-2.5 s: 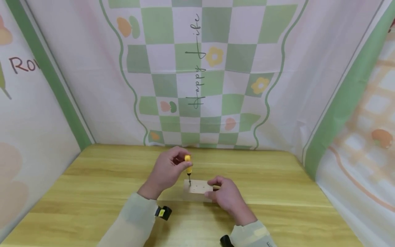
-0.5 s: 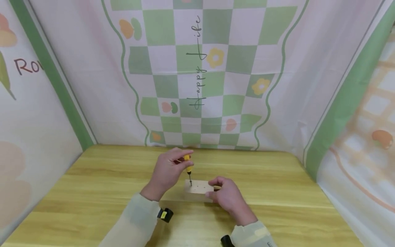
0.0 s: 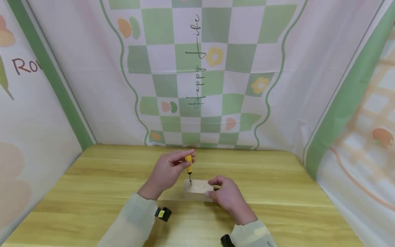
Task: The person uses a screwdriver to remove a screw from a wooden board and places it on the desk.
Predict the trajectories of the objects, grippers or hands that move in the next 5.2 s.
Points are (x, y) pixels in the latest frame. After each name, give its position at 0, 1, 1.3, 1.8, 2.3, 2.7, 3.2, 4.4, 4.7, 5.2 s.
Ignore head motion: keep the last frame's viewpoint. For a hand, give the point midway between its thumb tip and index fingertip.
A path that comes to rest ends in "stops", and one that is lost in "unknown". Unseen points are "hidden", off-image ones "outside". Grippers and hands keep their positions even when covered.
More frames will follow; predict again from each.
left hand: (202, 157) (201, 156) (200, 157) (200, 157) (199, 156) (199, 155) (199, 155) (198, 153) stops

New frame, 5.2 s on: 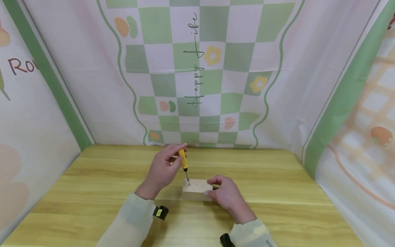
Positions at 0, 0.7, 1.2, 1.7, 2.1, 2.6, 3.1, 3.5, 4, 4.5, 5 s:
yellow-handled screwdriver: (185, 163) (186, 163) (185, 163) (184, 162) (179, 159) (163, 174) (157, 191) (155, 199) (156, 201) stops
left hand: (194, 151) (195, 153) (195, 152) (195, 151) (188, 144) (176, 160) (171, 176) (170, 185) (170, 187) (169, 188) unknown

